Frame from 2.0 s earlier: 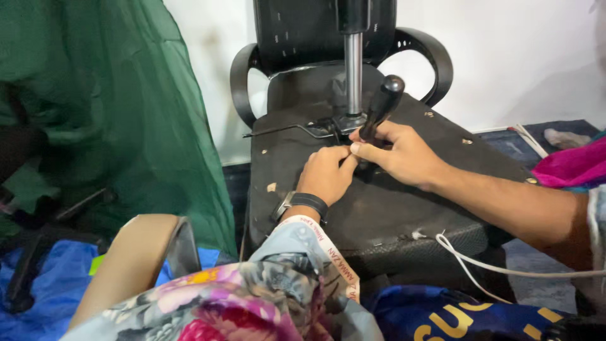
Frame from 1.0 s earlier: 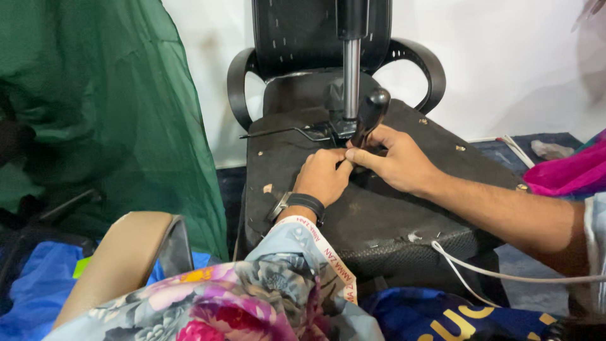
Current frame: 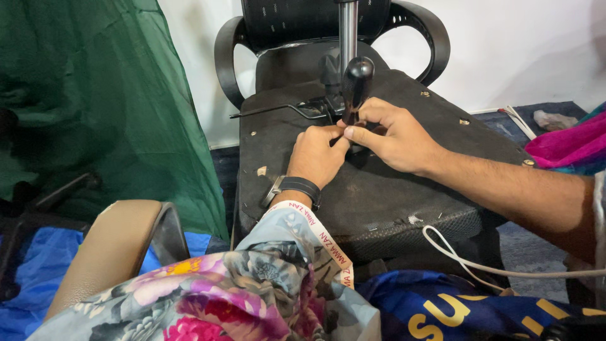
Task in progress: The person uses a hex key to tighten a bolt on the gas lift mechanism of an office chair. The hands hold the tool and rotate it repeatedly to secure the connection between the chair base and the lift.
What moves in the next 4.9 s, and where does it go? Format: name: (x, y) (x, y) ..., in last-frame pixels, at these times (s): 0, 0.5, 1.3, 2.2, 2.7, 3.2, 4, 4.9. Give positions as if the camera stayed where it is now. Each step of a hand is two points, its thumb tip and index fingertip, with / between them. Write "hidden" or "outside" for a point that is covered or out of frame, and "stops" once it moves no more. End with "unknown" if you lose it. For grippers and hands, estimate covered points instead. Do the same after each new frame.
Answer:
black-handled screwdriver-style hex tool: (354, 97) (368, 95) (367, 92) (374, 92) (372, 92) (364, 89) (376, 94) (366, 102)
right hand: (349, 134)/(344, 127) (348, 130)/(349, 129) (348, 130)/(359, 134) (351, 129)/(353, 129) (353, 133)/(348, 123) (351, 131)/(344, 125) (350, 129)/(352, 130) (350, 135)/(348, 125)

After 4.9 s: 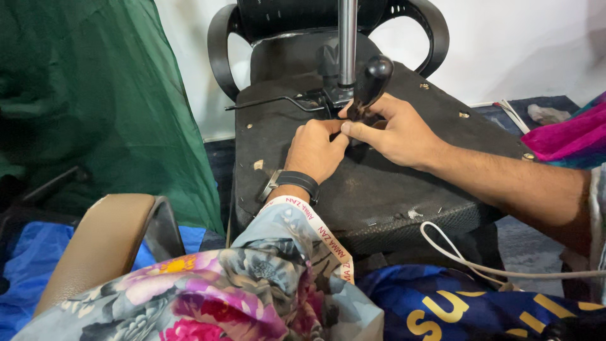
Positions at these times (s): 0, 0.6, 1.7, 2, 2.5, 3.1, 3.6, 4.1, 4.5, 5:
black-handled screwdriver-style hex tool: (365, 95) (358, 89) (387, 99) (375, 88) (369, 99) (362, 87) (367, 104) (375, 84) (372, 93) (377, 86)
right hand: (349, 129)/(347, 119) (352, 128)/(350, 120) (357, 130)/(353, 129) (360, 127)/(350, 121) (354, 132)/(346, 126) (356, 129)/(347, 113) (353, 135)/(349, 125) (359, 129)/(353, 119) (355, 130)/(366, 131) (356, 127)/(354, 121)

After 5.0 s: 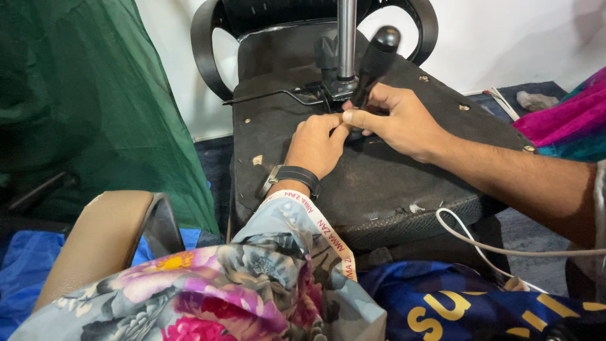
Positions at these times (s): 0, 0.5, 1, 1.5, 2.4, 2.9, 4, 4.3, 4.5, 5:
black-handled screwdriver-style hex tool: (370, 74) (368, 80) (364, 77) (364, 78) (369, 75) (366, 75) (385, 80) (364, 70) (358, 80) (374, 80)
right hand: (351, 117)/(348, 111) (348, 121)/(343, 117) (348, 118)/(340, 114) (350, 119)/(343, 115) (351, 117)/(345, 110) (351, 117)/(348, 115) (350, 118)/(353, 120) (352, 113)/(355, 119) (349, 119)/(358, 119) (351, 120)/(350, 112)

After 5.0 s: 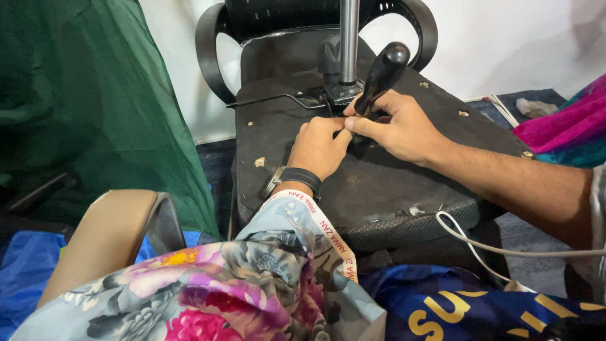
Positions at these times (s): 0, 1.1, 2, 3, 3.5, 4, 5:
black-handled screwdriver-style hex tool: (376, 85) (379, 83) (372, 91) (360, 83) (363, 83) (372, 92) (372, 82)
right hand: (353, 124)/(352, 116) (353, 120)/(354, 117) (355, 125)/(354, 94) (350, 125)/(360, 128) (352, 121)/(353, 122) (353, 125)/(346, 120) (352, 122)/(362, 123)

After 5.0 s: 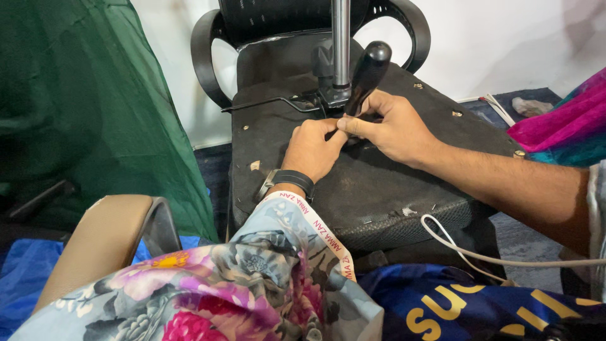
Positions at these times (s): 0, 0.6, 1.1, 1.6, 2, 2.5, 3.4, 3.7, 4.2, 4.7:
right hand: (344, 125)/(354, 125) (346, 126)/(340, 120) (343, 124)/(338, 118) (345, 124)/(347, 122) (343, 124)/(340, 121) (347, 124)/(352, 125) (345, 123)/(344, 123) (347, 123)/(341, 117) (345, 124)/(340, 120) (346, 125)/(356, 129)

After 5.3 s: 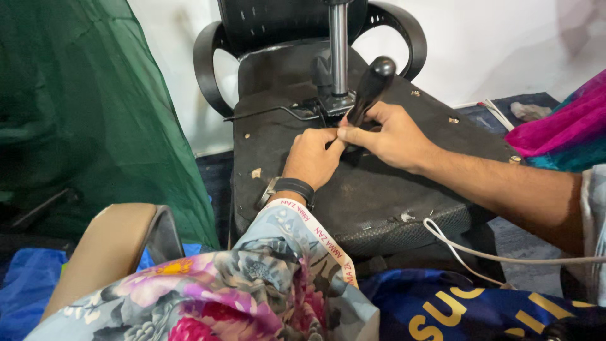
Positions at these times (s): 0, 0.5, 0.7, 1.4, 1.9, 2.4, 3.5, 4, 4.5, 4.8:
black-handled screwdriver-style hex tool: (366, 97) (362, 95) (360, 96) (357, 93) (363, 92) (356, 93) (364, 96) (362, 99) (356, 89) (349, 97)

